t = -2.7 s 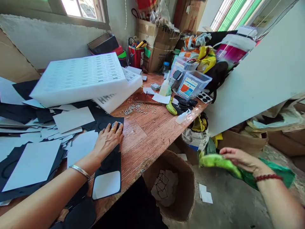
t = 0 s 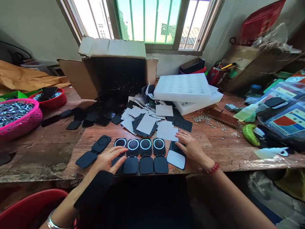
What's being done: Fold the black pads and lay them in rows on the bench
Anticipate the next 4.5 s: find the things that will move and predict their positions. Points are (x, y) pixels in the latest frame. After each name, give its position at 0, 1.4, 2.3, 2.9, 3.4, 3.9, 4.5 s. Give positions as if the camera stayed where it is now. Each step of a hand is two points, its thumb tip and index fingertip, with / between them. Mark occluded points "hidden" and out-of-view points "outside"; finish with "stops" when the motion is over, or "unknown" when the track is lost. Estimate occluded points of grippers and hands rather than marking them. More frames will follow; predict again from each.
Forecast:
black adhesive pad with ring: (94, 190) (88, 183) (107, 200) (106, 198) (134, 209) (113, 208) (89, 204)
black adhesive pad with ring: (177, 148) hidden (152, 166) (188, 148) (219, 216) (214, 224) (129, 160)
white two-piece backing paper: (176, 160) hidden (139, 183) (144, 173) (202, 207) hidden hidden
left hand: (125, 156)/(128, 150) (98, 157)/(100, 149) (139, 171)/(140, 168) (139, 168)/(139, 168) (167, 184)/(169, 173) (150, 176)/(151, 175) (123, 164)/(127, 162)

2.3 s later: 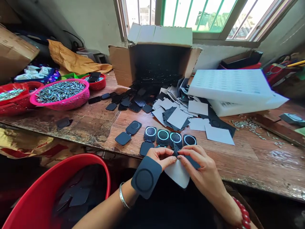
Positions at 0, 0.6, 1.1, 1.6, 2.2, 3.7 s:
black adhesive pad with ring: (146, 177) (145, 175) (171, 194) (153, 186) (133, 174) (110, 163)
black adhesive pad with ring: (189, 160) (233, 152) outside outside (165, 148) (172, 137)
white two-piece backing paper: (177, 172) (180, 164) (237, 220) hidden hidden hidden
black hinged charger shell with white ring: (149, 141) (149, 141) (149, 141) (149, 141) (149, 141) (138, 141)
left hand: (179, 160)/(177, 158) (177, 158)/(175, 158) (206, 182)/(205, 172) (189, 169)/(185, 168) (163, 148)/(164, 148) (137, 140)/(135, 135)
right hand: (181, 155)/(178, 155) (239, 148)/(235, 150) (261, 215)/(262, 226) (250, 225)/outside (177, 158)/(175, 139) (180, 137)/(181, 140)

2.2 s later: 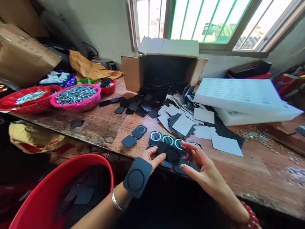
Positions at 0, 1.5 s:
black adhesive pad with ring: (138, 177) (116, 164)
black adhesive pad with ring: (169, 153) (177, 143)
black hinged charger shell with white ring: (154, 141) (143, 145)
left hand: (168, 154)/(169, 154) (143, 143)/(140, 138)
right hand: (181, 164)/(180, 146) (185, 144)/(186, 147)

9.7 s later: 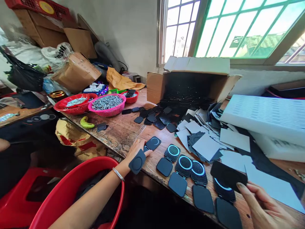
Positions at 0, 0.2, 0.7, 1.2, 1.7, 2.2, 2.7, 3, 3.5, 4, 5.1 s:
black adhesive pad with ring: (137, 162) (146, 174) (149, 167) (141, 172) (143, 175) (143, 176) (144, 177) (144, 177) (144, 178) (144, 183) (147, 195)
black adhesive pad with ring: (228, 175) (215, 170) (196, 163) (187, 173) (185, 176) (184, 177) (185, 177) (185, 178) (185, 178) (185, 178) (185, 180)
black hinged charger shell with white ring: (168, 160) (168, 160) (163, 152) (169, 182) (170, 185) (171, 186) (171, 187) (171, 187) (171, 188) (171, 187) (175, 189)
left hand: (150, 151)/(148, 143) (161, 157)/(157, 147) (166, 159)/(165, 148) (174, 177)/(182, 171) (177, 180)/(184, 173) (178, 182)/(185, 174) (178, 181)/(185, 175) (178, 182)/(185, 175) (179, 182)/(184, 174) (182, 178)/(185, 175) (182, 183)/(188, 178)
right hand: (235, 185)/(234, 187) (222, 176)/(220, 178) (204, 164)/(206, 172) (193, 168)/(198, 175) (189, 170)/(192, 177) (190, 171)/(199, 181) (190, 171)/(198, 181) (190, 172)/(200, 182) (189, 172)/(200, 183) (191, 175)/(198, 184) (193, 177)/(200, 187)

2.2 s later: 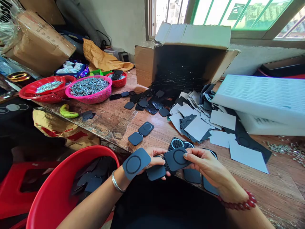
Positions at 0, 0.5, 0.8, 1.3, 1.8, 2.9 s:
black adhesive pad with ring: (136, 162) (137, 163) (137, 163) (137, 164) (138, 168) (141, 179)

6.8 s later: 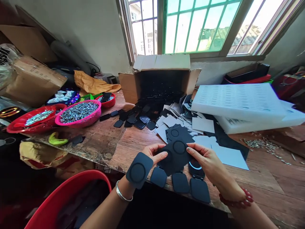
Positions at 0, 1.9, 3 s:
black adhesive pad with ring: (139, 170) hidden (170, 165)
black pad sheet with white backing: (174, 155) (181, 135) (181, 135)
right hand: (185, 147)/(181, 147) (128, 193)/(124, 191) (182, 160)/(179, 161)

